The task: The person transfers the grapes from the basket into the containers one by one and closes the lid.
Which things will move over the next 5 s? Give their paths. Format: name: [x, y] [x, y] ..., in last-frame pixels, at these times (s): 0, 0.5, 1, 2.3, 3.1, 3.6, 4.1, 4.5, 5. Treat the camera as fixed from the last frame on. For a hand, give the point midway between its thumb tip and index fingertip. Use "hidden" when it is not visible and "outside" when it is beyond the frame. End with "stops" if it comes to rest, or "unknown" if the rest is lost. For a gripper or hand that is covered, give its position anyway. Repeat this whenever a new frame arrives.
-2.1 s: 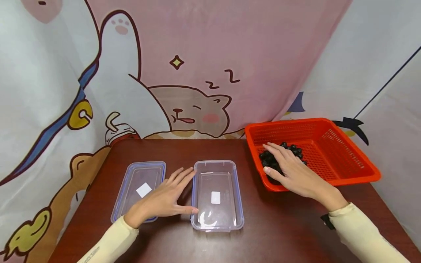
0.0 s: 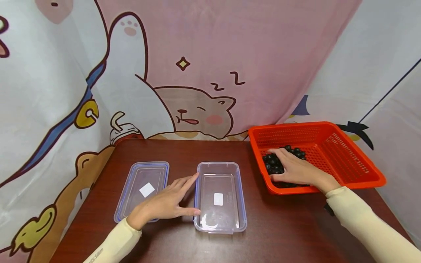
bunch of dark grapes: [274, 166] [273, 167] [281, 169] [287, 155] [266, 156] [247, 161] [231, 170] [225, 173] [214, 176]
right hand: [272, 164] [268, 171] [280, 159] [288, 141] [270, 143] [249, 148] [234, 160] [227, 164] [218, 168]

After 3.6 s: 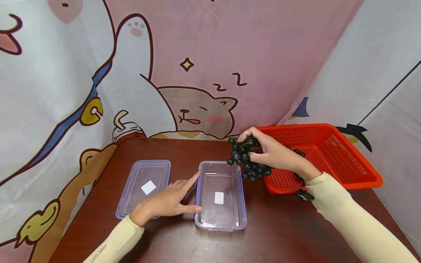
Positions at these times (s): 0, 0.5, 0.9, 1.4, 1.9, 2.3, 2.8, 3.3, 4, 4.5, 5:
bunch of dark grapes: [248, 159] [233, 167] [227, 170] [217, 173] [215, 180] [214, 181] [214, 185] [215, 184] [216, 185] stops
right hand: [250, 147] [235, 159] [228, 163] [219, 166] [216, 176] [214, 180] [216, 182] [217, 177] [218, 179] [221, 179] [228, 181]

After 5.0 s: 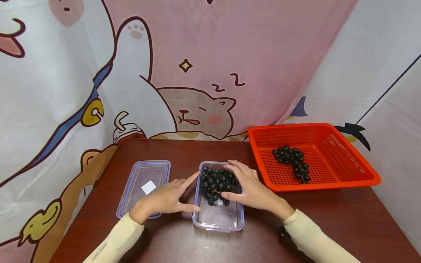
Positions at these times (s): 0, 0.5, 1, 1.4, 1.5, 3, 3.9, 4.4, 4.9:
right hand: [227, 180] [229, 180] [234, 173] [246, 162] [251, 159] [284, 159] [290, 157] [293, 158] [293, 162]

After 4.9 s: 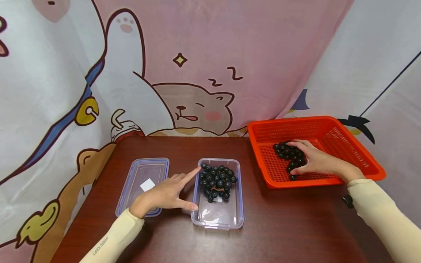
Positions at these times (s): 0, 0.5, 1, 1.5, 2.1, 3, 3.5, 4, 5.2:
bunch of dark grapes: [291, 156] [290, 157] [287, 157] [286, 160] [290, 156] [280, 154] [272, 158] [260, 165] [228, 189]
right hand: [294, 158] [293, 156] [289, 156] [289, 158] [290, 151] [281, 148] [272, 152] [260, 159] [227, 183]

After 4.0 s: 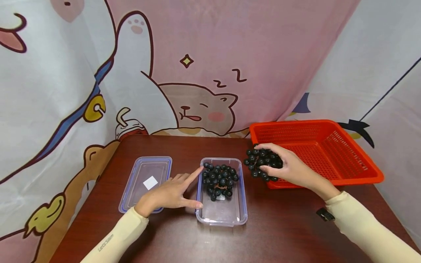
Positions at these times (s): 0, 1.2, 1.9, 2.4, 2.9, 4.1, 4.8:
bunch of dark grapes: [263, 163] [232, 185] [220, 200] [218, 203] [218, 202] [216, 207] [216, 207]
left hand: [206, 186] [206, 186] [206, 186] [206, 186] [206, 186] [205, 186] [188, 182]
right hand: [262, 159] [230, 181] [220, 196] [218, 200] [222, 199] [219, 192] [221, 181]

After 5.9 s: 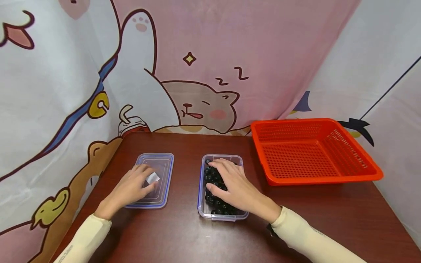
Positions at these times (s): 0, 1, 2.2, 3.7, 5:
clear plastic lid with blue rim: [150, 180] [150, 180] [150, 180] [152, 184] [163, 180]
left hand: [160, 178] [146, 179] [137, 178] [140, 178] [149, 172]
right hand: [213, 176] [206, 178] [199, 180] [188, 184] [188, 178]

